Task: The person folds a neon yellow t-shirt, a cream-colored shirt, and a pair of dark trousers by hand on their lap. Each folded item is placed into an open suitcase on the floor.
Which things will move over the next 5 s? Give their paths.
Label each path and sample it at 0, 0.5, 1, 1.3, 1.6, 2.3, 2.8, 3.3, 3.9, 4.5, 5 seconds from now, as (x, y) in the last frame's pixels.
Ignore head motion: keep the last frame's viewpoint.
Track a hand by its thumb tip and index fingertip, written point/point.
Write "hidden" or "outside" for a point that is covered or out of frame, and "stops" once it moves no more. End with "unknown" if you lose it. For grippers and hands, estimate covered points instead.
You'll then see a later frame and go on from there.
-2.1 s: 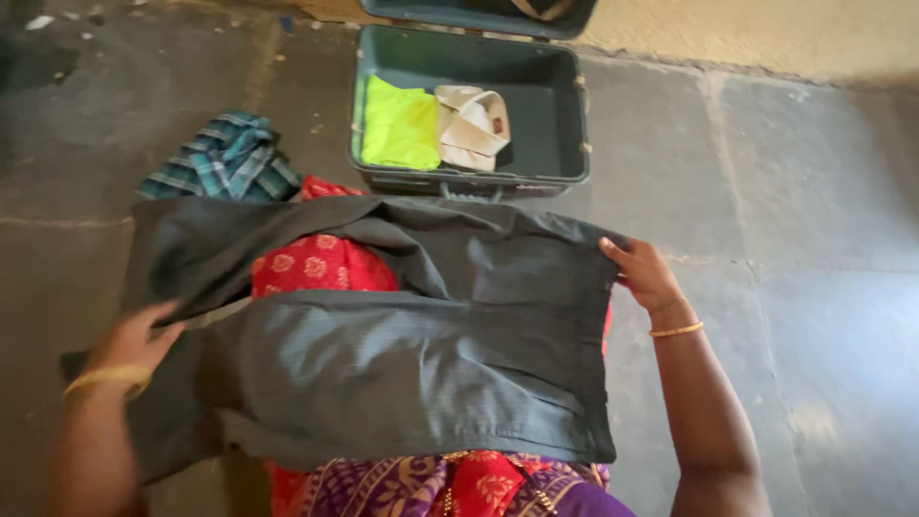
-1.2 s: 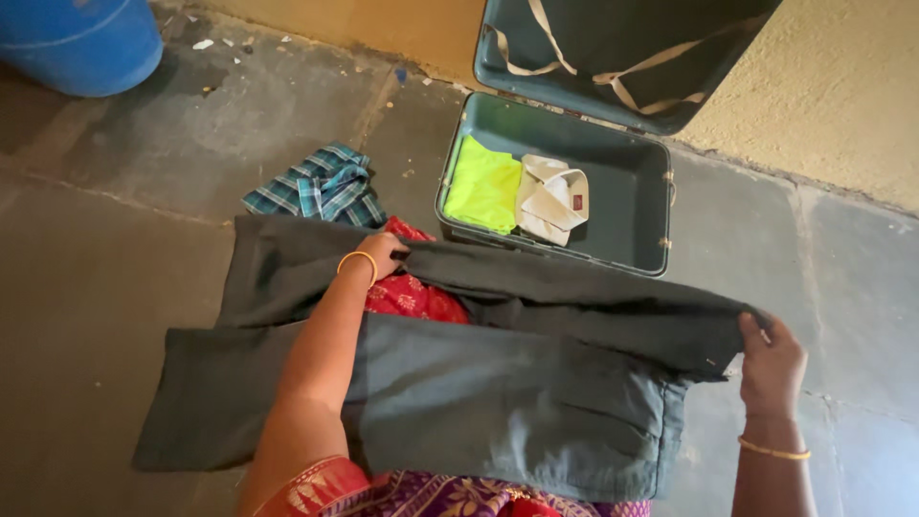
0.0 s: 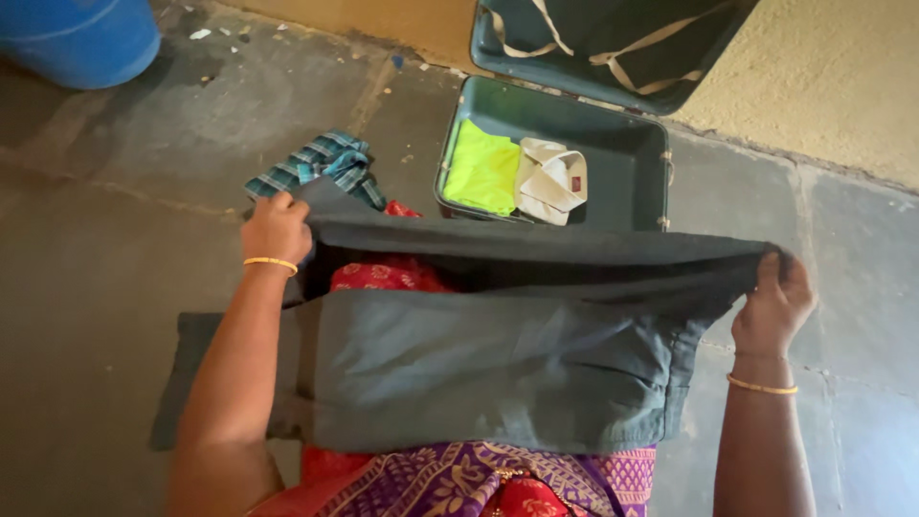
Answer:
dark gray trousers: (467, 345) (451, 332) (455, 330) (460, 333) (460, 330) (474, 317) (434, 325) (436, 332) (442, 343) stops
left hand: (299, 222)/(303, 214) (250, 260)/(251, 257) (300, 284)/(299, 276) (313, 301)/(314, 288) (320, 297)/(316, 287) (188, 171)/(186, 161) (159, 332)/(155, 319) (237, 373)/(239, 356) (214, 396)/(214, 378) (242, 414)/(234, 380) (274, 423)/(260, 368)
right hand: (768, 257)/(769, 249) (770, 275)/(765, 277) (766, 275)/(763, 278) (767, 275)/(762, 277) (767, 274)/(763, 277) (762, 229)/(768, 219) (738, 365)/(741, 355) (692, 403)/(687, 382) (708, 400)/(701, 395) (705, 405)/(703, 394) (686, 370)/(690, 344)

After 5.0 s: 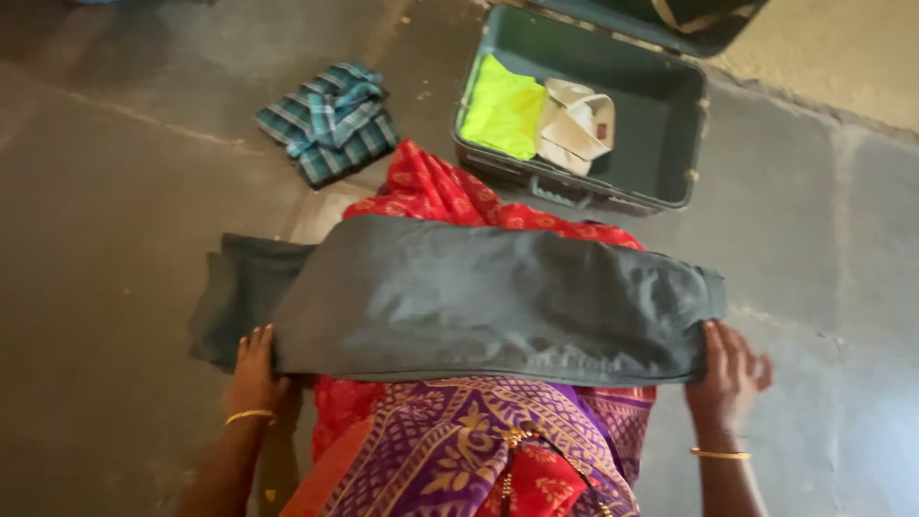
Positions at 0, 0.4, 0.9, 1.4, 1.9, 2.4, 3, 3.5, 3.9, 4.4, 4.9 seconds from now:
dark gray trousers: (459, 304) (589, 305) (539, 309) (524, 311) (513, 303) (527, 308) (524, 297) (522, 292) (526, 291) (515, 288) (527, 290)
left hand: (283, 375)/(270, 321) (314, 360)/(317, 305) (302, 281)/(324, 292) (301, 243)/(302, 240) (279, 217)/(273, 192) (300, 276)/(317, 298) (319, 336)/(313, 289) (287, 311)/(298, 290) (305, 318)/(309, 305) (274, 276)/(272, 269) (279, 305)/(278, 293)

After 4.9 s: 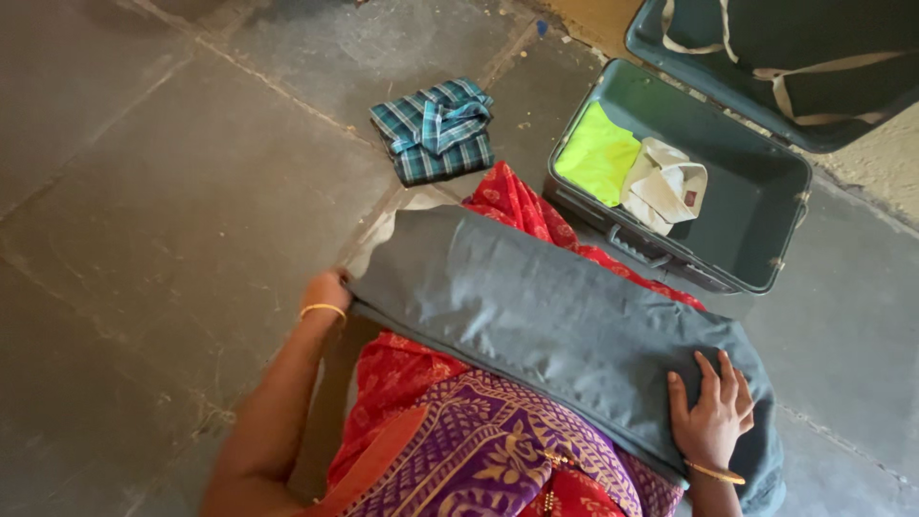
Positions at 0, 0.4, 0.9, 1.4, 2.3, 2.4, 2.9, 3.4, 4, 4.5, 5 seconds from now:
dark gray trousers: (582, 323) (585, 322) (579, 321) (569, 347) (601, 361) (627, 370) (557, 326) (571, 329) (686, 366) (554, 299) (496, 311)
left hand: (346, 282)/(348, 271) (368, 264)/(369, 288) (372, 287)/(372, 298) (370, 238)/(374, 252) (374, 228)/(373, 221) (378, 221)/(385, 214) (429, 239)/(488, 260) (558, 290)/(569, 246) (849, 290)/(852, 190) (493, 227)/(510, 178) (388, 249)/(391, 248)
right hand: (671, 377)/(699, 355) (673, 375)/(699, 352) (668, 374)/(695, 350) (772, 433)/(791, 436) outside/(886, 489) outside (515, 406)/(525, 349) (550, 477)/(527, 445) (609, 386)/(646, 360) (615, 475)/(614, 450) (619, 443)/(617, 442)

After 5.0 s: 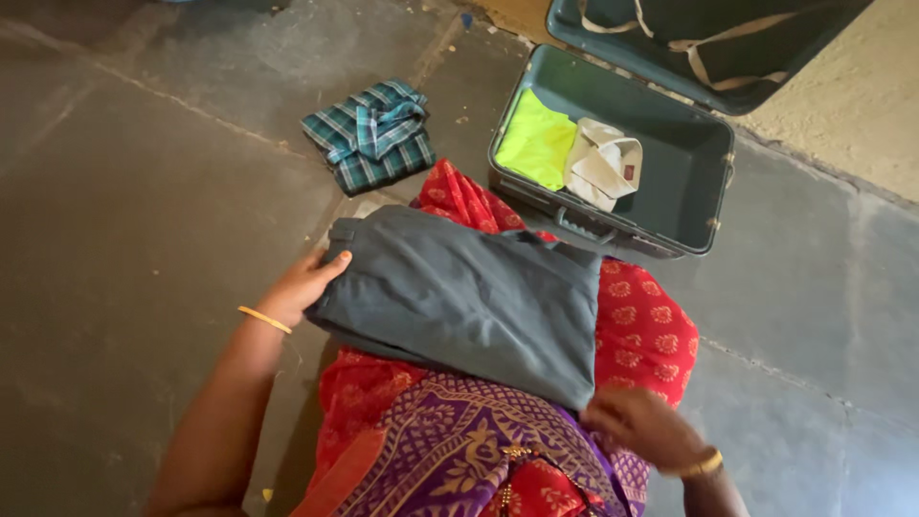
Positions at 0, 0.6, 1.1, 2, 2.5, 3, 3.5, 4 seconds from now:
dark gray trousers: (459, 302) (466, 302) (448, 297) (444, 293) (441, 295) (443, 293) (441, 294) (434, 292)
left hand: (343, 251)/(349, 249) (401, 265)/(389, 240) (535, 398)/(562, 350) (527, 407)/(554, 358) (524, 410)/(557, 361) (523, 413)/(559, 356) (524, 411)/(556, 352) (523, 364)/(538, 309)
right hand: (590, 415)/(589, 415) (614, 324)/(617, 319) (602, 281)/(599, 272) (602, 252)/(600, 246) (599, 241)/(597, 238) (561, 235)/(568, 214) (613, 250)/(630, 232) (563, 312)/(553, 313)

